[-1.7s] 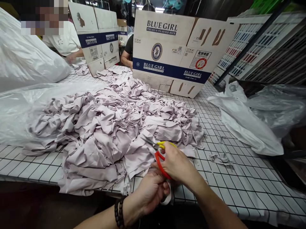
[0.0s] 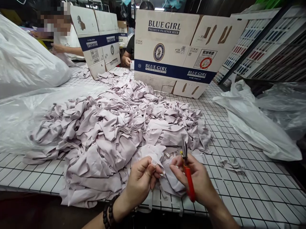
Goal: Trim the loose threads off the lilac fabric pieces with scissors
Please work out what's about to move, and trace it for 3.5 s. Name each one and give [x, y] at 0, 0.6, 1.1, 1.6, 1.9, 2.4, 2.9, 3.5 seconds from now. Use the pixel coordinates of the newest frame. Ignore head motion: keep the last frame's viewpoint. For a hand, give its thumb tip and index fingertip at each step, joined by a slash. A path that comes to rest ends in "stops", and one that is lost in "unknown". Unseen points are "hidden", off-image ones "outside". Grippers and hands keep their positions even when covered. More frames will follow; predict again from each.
red and yellow scissors: [186, 169] [184, 182] [183, 183] [185, 186] [185, 185] [184, 185] stops
left hand: [157, 164]/[160, 174] [162, 169]/[166, 183] [162, 170]/[166, 181] [163, 171]/[169, 182] [163, 171]/[169, 182] [162, 171]/[168, 183] stops
right hand: [169, 167]/[177, 167] [174, 185]/[182, 181] [173, 184]/[182, 182] [173, 188]/[188, 188] [173, 187]/[191, 190] [176, 184]/[187, 186] [174, 183]/[189, 189] [171, 185]/[189, 192]

